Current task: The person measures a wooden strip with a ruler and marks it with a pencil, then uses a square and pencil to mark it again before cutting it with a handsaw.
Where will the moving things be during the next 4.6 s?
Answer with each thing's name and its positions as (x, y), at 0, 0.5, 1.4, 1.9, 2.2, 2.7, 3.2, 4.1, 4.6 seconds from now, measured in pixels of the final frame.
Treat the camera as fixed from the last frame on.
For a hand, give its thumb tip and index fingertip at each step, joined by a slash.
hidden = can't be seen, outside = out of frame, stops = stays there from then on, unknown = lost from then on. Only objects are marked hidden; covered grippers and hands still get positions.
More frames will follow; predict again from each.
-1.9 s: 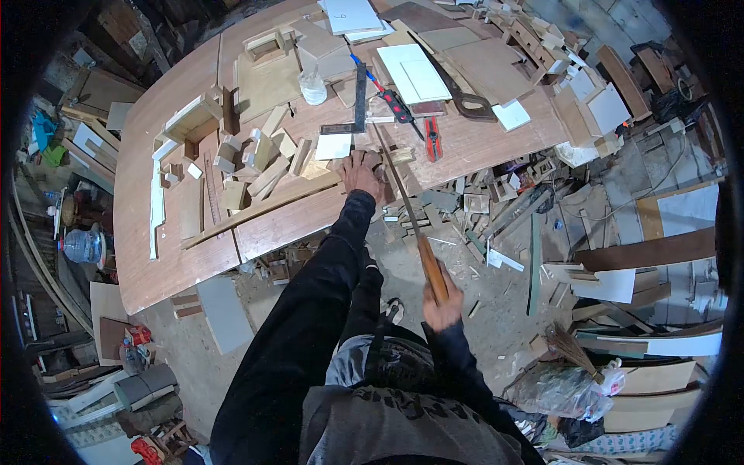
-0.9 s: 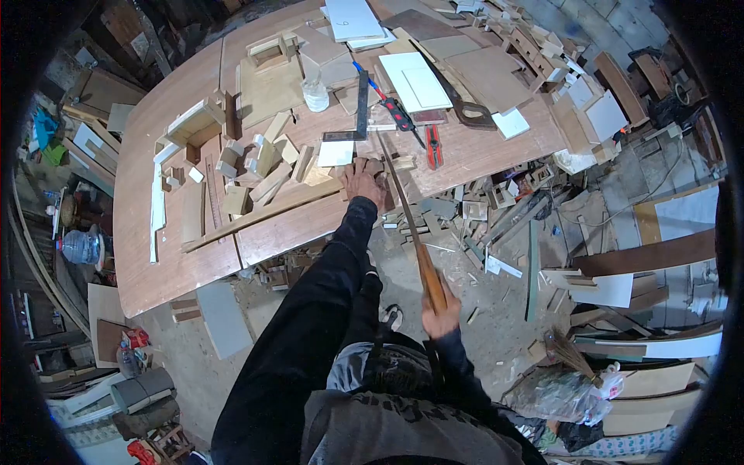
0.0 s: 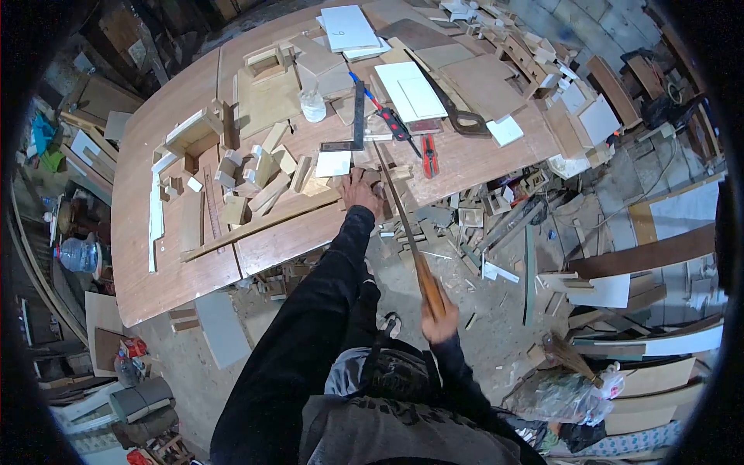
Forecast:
handsaw with orange wooden handle: (413, 243) (404, 217) (405, 227) (419, 263) (414, 247) (412, 243) (415, 258) stops
right hand: (427, 303)/(435, 278) (418, 276)/(425, 251) (420, 284)/(429, 256) (433, 318)/(441, 292) (429, 305)/(437, 279) (428, 301)/(437, 274) (430, 313)/(438, 284) (423, 309)/(432, 283) (420, 307)/(427, 282)

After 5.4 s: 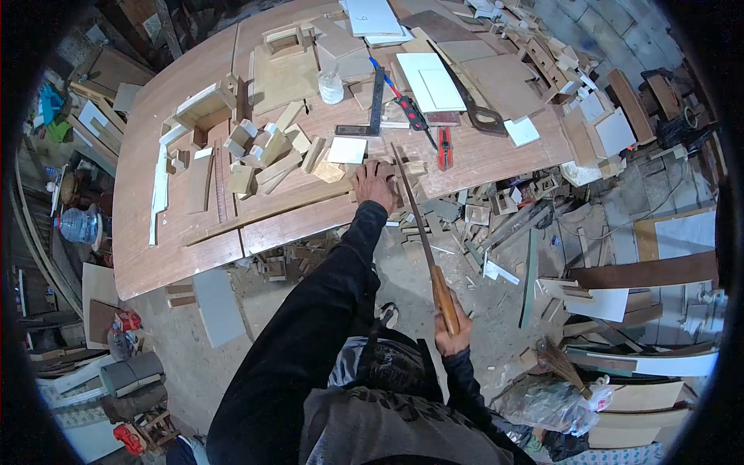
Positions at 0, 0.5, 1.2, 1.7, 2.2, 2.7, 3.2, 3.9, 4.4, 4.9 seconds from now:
handsaw with orange wooden handle: (429, 255) (432, 265) (427, 242) (429, 257) (434, 267) (426, 249) (420, 222) (426, 260) (420, 233) (417, 219)
right hand: (440, 314)/(451, 287) (445, 319)/(454, 291) (441, 306)/(451, 277) (442, 318)/(452, 289) (443, 324)/(453, 297) (437, 303)/(448, 276) (432, 289)/(443, 263) (432, 311)/(444, 286) (426, 289)/(439, 265) (425, 284)/(436, 258)

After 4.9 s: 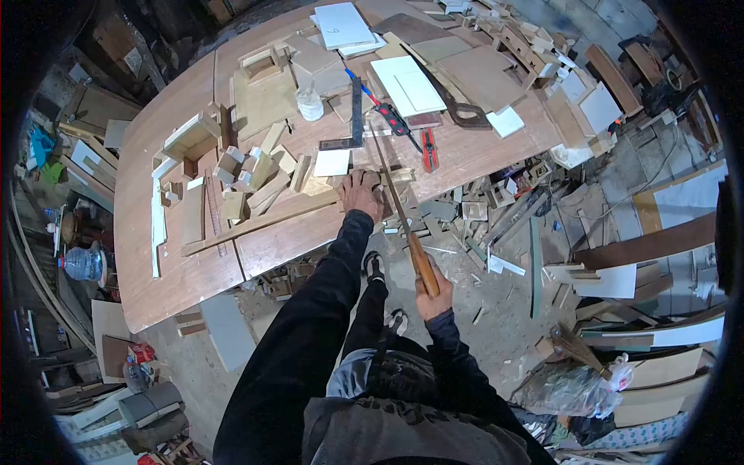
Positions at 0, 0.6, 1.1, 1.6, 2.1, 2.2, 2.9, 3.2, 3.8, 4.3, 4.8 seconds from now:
handsaw with orange wooden handle: (407, 224) (419, 260) (416, 252) (440, 262) (435, 254) (436, 250) (443, 240) (436, 246) (434, 257) stops
right hand: (423, 288)/(431, 261) (430, 309)/(437, 285) (430, 306)/(440, 283) (445, 325)/(457, 307) (445, 313)/(457, 295) (446, 309)/(458, 290) (466, 296)/(474, 271) (455, 304)/(463, 278) (450, 316)/(459, 293) stops

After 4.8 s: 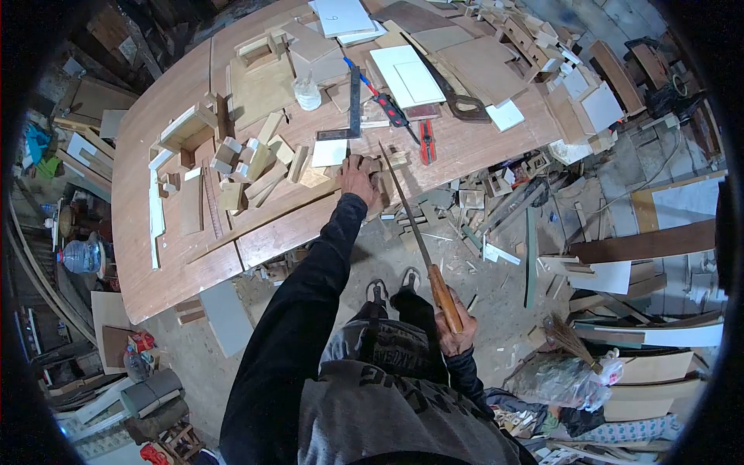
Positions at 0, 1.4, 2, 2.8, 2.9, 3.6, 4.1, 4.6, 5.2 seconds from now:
handsaw with orange wooden handle: (425, 253) (416, 254) (414, 257) (411, 241) (413, 252) (413, 251) (416, 257) (414, 248) (403, 217)
right hand: (439, 311)/(450, 289) (426, 313)/(438, 288) (423, 312)/(437, 289) (422, 300)/(433, 274) (424, 306)/(435, 280) (423, 306)/(432, 281) (429, 315)/(440, 290) (424, 299)/(436, 275) (414, 274)/(424, 246)

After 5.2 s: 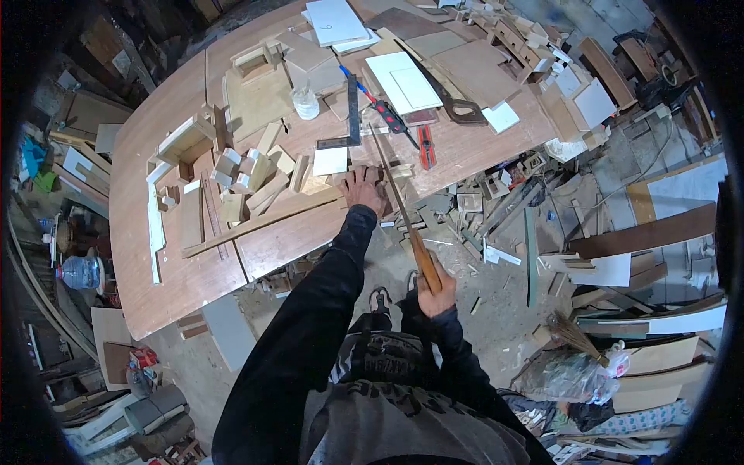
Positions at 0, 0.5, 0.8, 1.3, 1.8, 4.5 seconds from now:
handsaw with orange wooden handle: (408, 222) (411, 233) (407, 217) (406, 217) (412, 232) (421, 267)
right hand: (422, 277)/(431, 249) (426, 291)/(436, 266) (423, 275)/(433, 249) (420, 272)/(430, 248) (425, 289)/(435, 263) (445, 307)/(436, 289)

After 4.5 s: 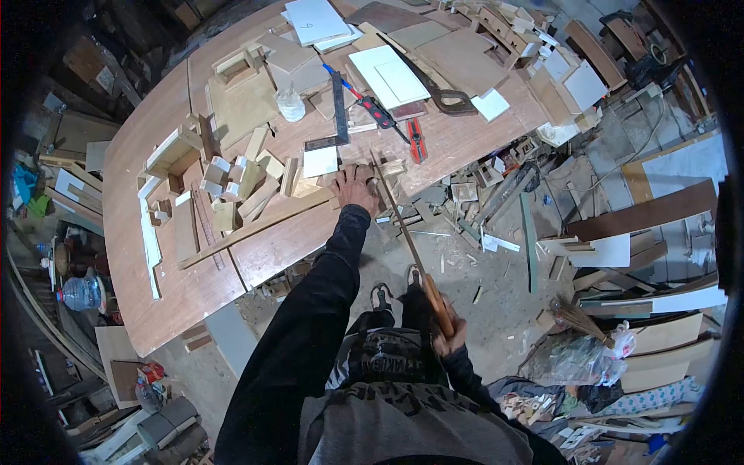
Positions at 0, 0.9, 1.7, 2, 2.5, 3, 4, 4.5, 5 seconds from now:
handsaw with orange wooden handle: (420, 264) (420, 260) (415, 254) (402, 222) (409, 239) (417, 257) (418, 256) (408, 237) (405, 229)
right hand: (446, 303)/(436, 285) (441, 299)/(435, 284) (439, 297)/(433, 278) (422, 280)/(429, 255) (433, 293)/(432, 269) (441, 303)/(435, 282) (439, 302)/(441, 281) (429, 302)/(439, 274) (425, 294)/(434, 267)

